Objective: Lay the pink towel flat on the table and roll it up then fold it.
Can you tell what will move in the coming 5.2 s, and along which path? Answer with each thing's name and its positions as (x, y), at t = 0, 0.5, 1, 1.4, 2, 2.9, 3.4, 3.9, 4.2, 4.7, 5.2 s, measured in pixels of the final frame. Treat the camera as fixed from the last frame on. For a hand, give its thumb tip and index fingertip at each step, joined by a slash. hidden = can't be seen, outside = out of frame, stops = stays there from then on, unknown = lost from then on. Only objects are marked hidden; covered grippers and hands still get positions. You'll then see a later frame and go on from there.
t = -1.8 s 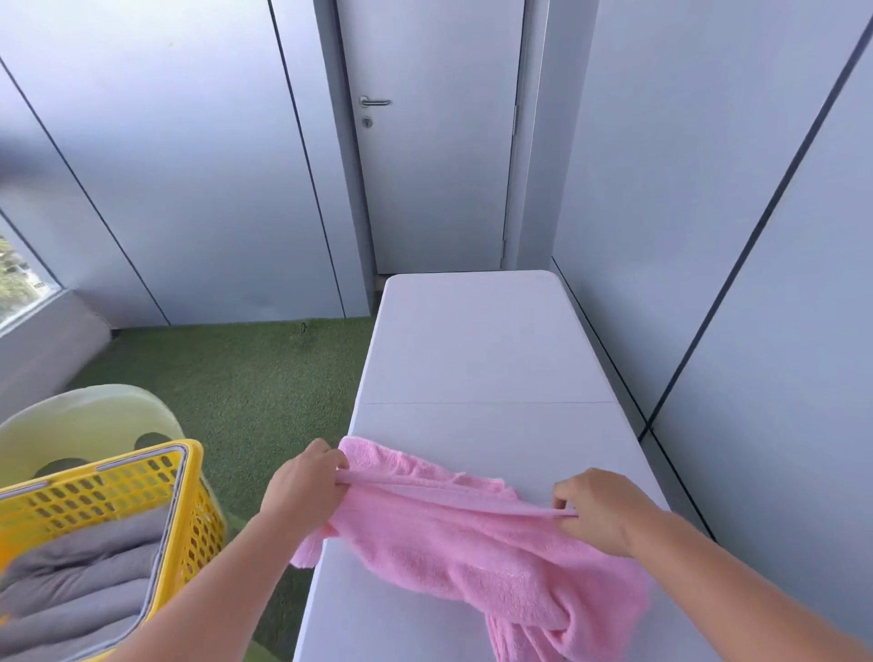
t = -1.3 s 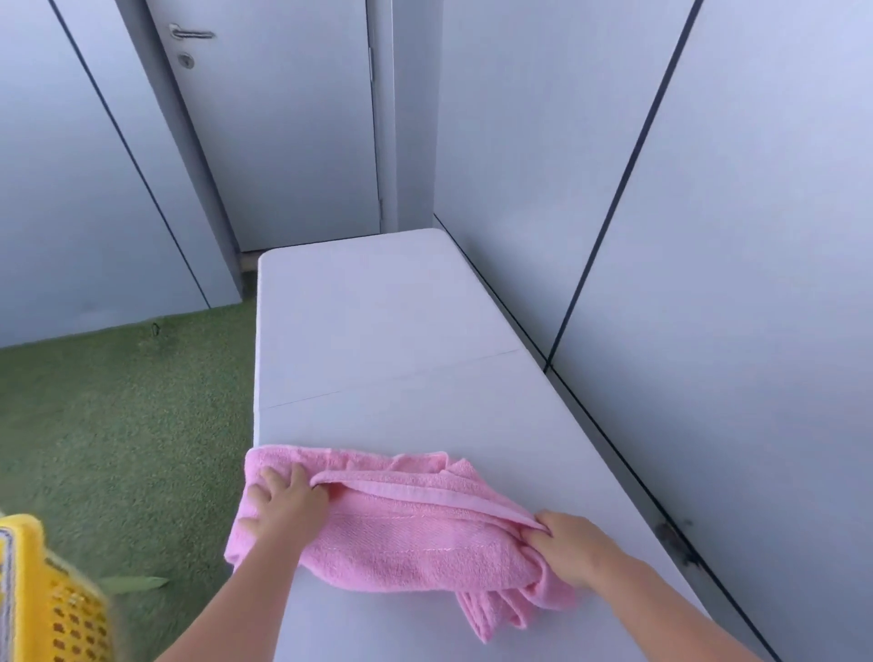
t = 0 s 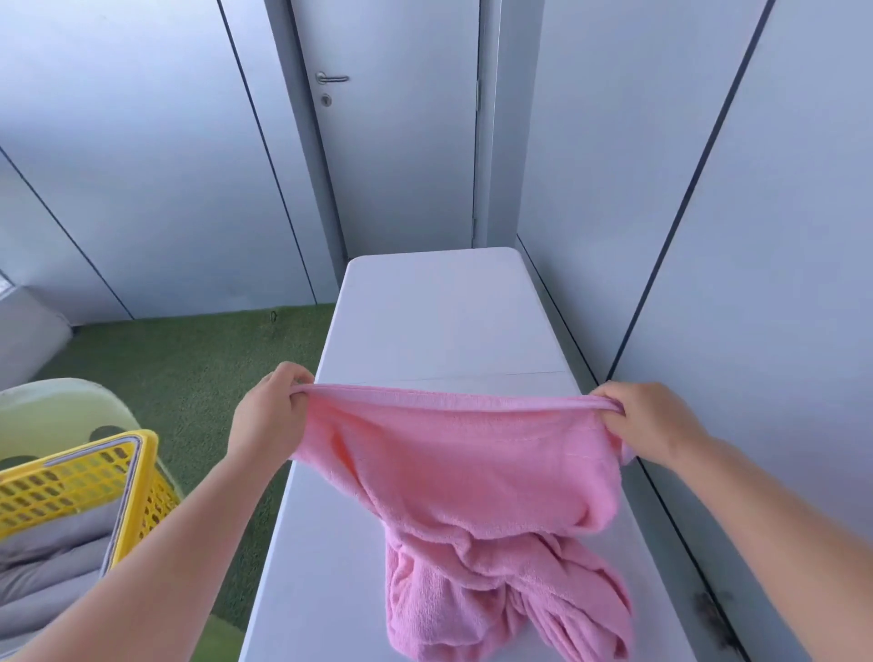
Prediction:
pink towel: (471, 505) (482, 542) (473, 529) (428, 117) (410, 278) (439, 405) (443, 460) (438, 467) stops
left hand: (292, 395)/(311, 384) (388, 543)/(374, 571) (423, 555)/(434, 527) (266, 105)/(274, 99) (233, 287)/(263, 285) (206, 631)/(253, 583) outside outside outside (464, 591)/(461, 539) (408, 510)/(403, 494)
right hand: (610, 414)/(597, 416) (608, 583)/(580, 563) (521, 555)/(494, 523) (567, 37)/(559, 35) (637, 263)/(616, 263) (744, 612)/(693, 597) outside outside outside (481, 595)/(476, 542) (619, 536)/(621, 514)

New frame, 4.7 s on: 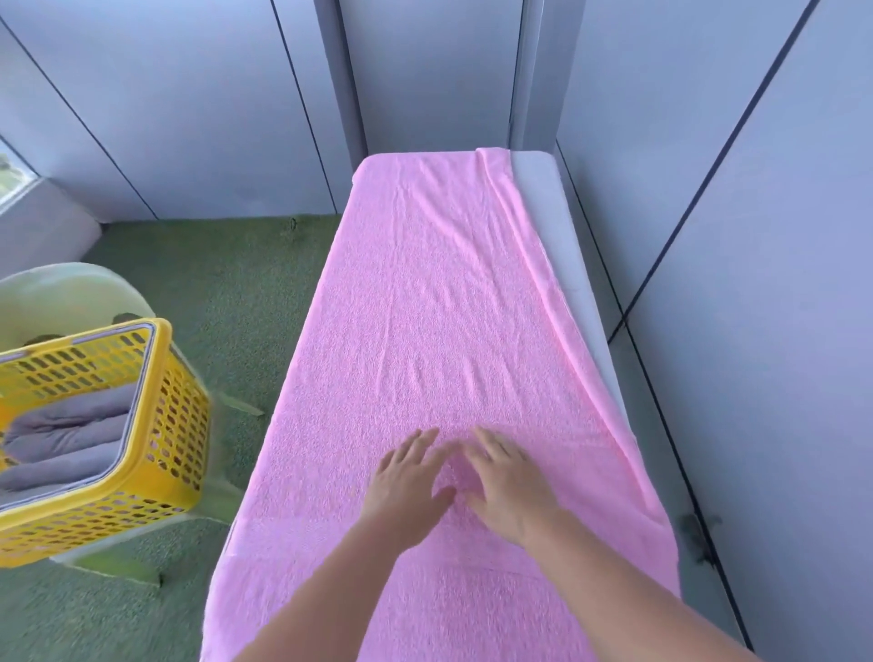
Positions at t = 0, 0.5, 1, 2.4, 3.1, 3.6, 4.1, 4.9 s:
pink towel: (436, 382) (436, 382) (437, 327) (462, 303) (462, 303) (462, 303) (462, 303) (453, 400)
left hand: (449, 485)/(451, 439) (401, 408)/(399, 394) (616, 396)/(627, 400) (606, 297)/(622, 279) (338, 443)/(329, 424) (418, 504)/(427, 464) outside (231, 636)/(223, 652)
right hand: (466, 490)/(467, 443) (612, 451)/(619, 431) (632, 414)/(642, 433) (635, 374)/(647, 355) (586, 427)/(590, 403) (527, 522)/(526, 480) outside/(437, 634) outside

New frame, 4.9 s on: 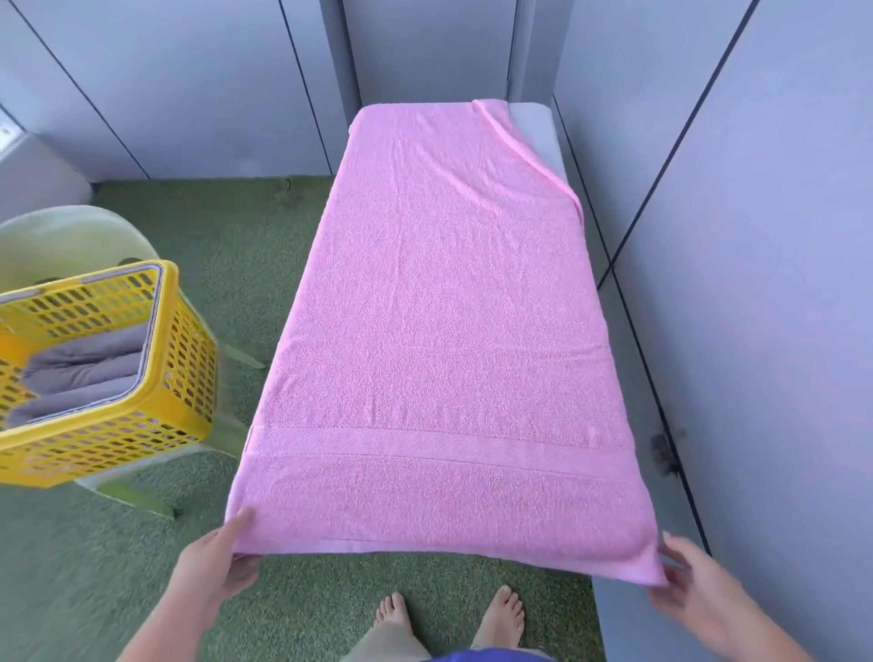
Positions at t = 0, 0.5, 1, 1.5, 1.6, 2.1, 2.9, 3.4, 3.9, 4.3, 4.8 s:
pink towel: (447, 334) (443, 328) (441, 327) (446, 314) (447, 313) (443, 307) (452, 300) (451, 294) stops
left hand: (254, 516)/(246, 533) (227, 486)/(234, 478) (240, 501)/(247, 501) (252, 482)/(261, 460) (252, 496)/(269, 462) (256, 444)/(252, 455) (268, 430)/(281, 416) (278, 420)/(276, 432) (277, 424)/(283, 420) (266, 417)/(281, 403) (273, 415)/(272, 422)
right hand: (660, 547)/(651, 556) (676, 504)/(652, 504) (648, 526)/(631, 520) (632, 491)/(621, 470) (632, 513)/(617, 482) (624, 460)/(614, 466) (612, 444)/(602, 432) (608, 428)/(623, 446) (616, 436)/(604, 434) (619, 417)/(603, 407) (616, 421)/(615, 432)

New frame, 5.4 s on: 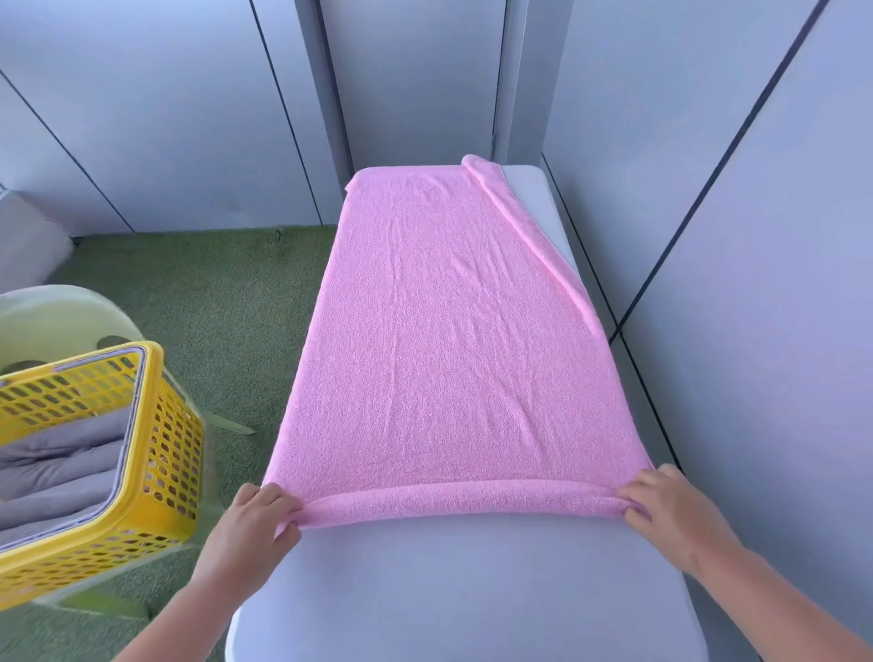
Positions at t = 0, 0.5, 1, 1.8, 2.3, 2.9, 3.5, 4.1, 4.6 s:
left hand: (295, 526)/(301, 522) (302, 534)/(322, 506) (307, 518)/(315, 511) (311, 500)/(327, 488) (323, 509)/(323, 511) (317, 509)/(320, 509) (318, 509)/(325, 489) (306, 499)/(324, 482) (318, 496)/(309, 512)
right hand: (630, 514)/(621, 511) (619, 529)/(595, 500) (610, 501)/(595, 503) (609, 489)/(594, 489) (606, 502)/(616, 516) (598, 494)/(603, 507) (599, 491)/(579, 470) (603, 485)/(583, 471) (593, 473)/(600, 494)

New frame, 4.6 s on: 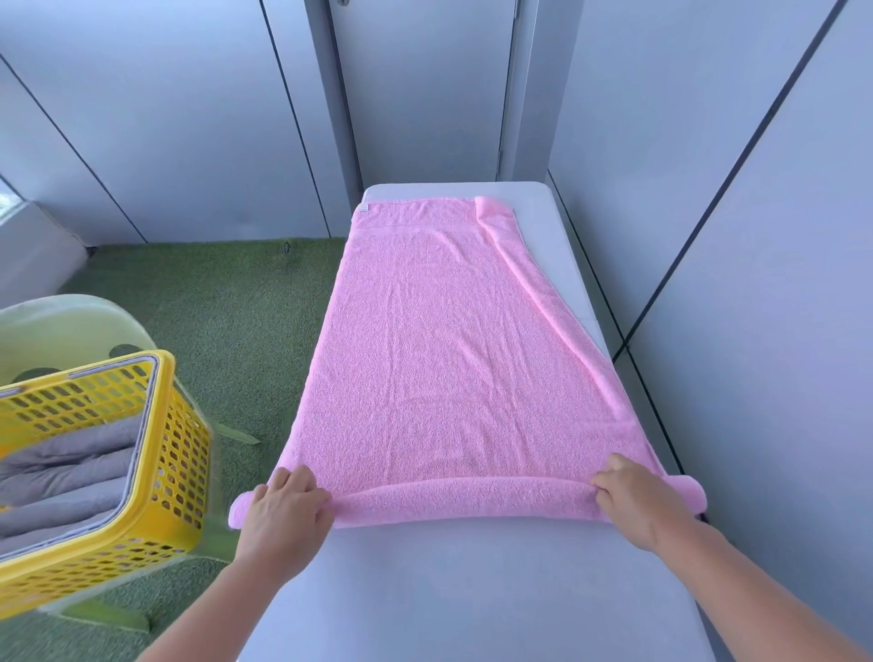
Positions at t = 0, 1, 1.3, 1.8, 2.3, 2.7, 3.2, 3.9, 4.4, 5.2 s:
pink towel: (457, 377) (455, 377) (453, 372) (451, 375) (453, 387) (453, 377) (452, 395) (449, 401) (447, 389) (447, 439)
left hand: (327, 506)/(317, 523) (316, 504)/(332, 491) (326, 513)/(328, 506) (315, 502)/(330, 484) (319, 503)/(322, 506) (317, 519)/(327, 490) (314, 497)/(323, 488) (319, 503)/(321, 507) (320, 518)/(324, 500) (400, 591)/(399, 532)
right hand: (602, 488)/(609, 510) (611, 496)/(591, 477) (603, 499)/(607, 508) (620, 493)/(603, 478) (618, 489)/(620, 507) (620, 521)/(604, 496) (628, 487)/(607, 480) (606, 496)/(601, 508) (616, 503)/(599, 481) (525, 565)/(524, 509)

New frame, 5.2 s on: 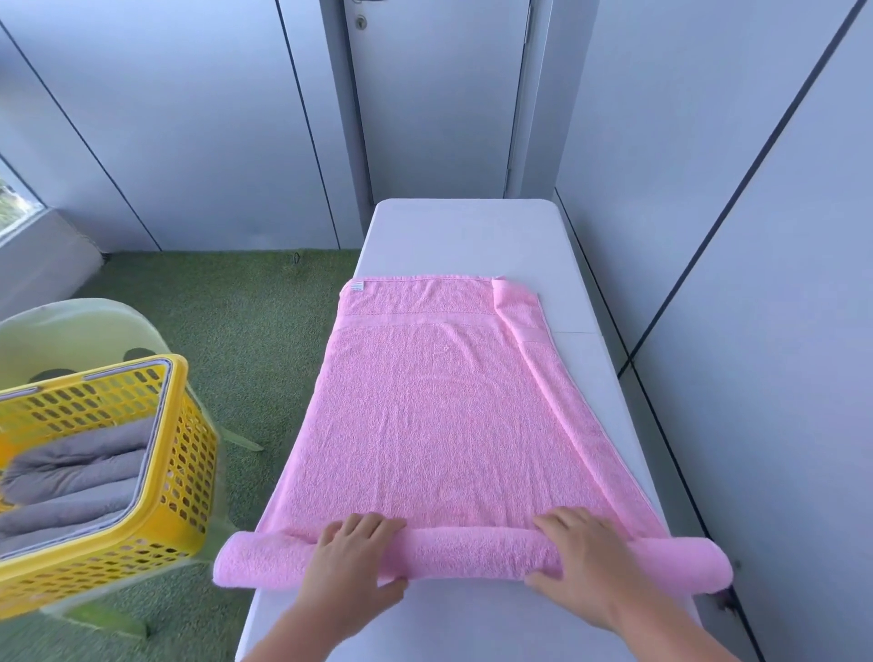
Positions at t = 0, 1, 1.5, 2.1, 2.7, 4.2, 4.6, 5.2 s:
pink towel: (453, 448) (446, 415) (463, 383) (476, 365) (469, 353) (470, 432) (473, 443) (460, 450)
left hand: (404, 598)/(404, 539) (521, 437)/(527, 432) (606, 391)/(602, 366) (473, 351)/(463, 327) (411, 322)/(405, 302) (372, 494)/(371, 453) (439, 621)/(451, 547) (311, 602)/(330, 564)
right hand: (529, 575)/(528, 520) (616, 484)/(615, 462) (617, 458)/(614, 438) (572, 339)/(572, 322) (546, 305)/(553, 295) (670, 481)/(654, 465) (656, 493)/(645, 458) (657, 615)/(634, 571)

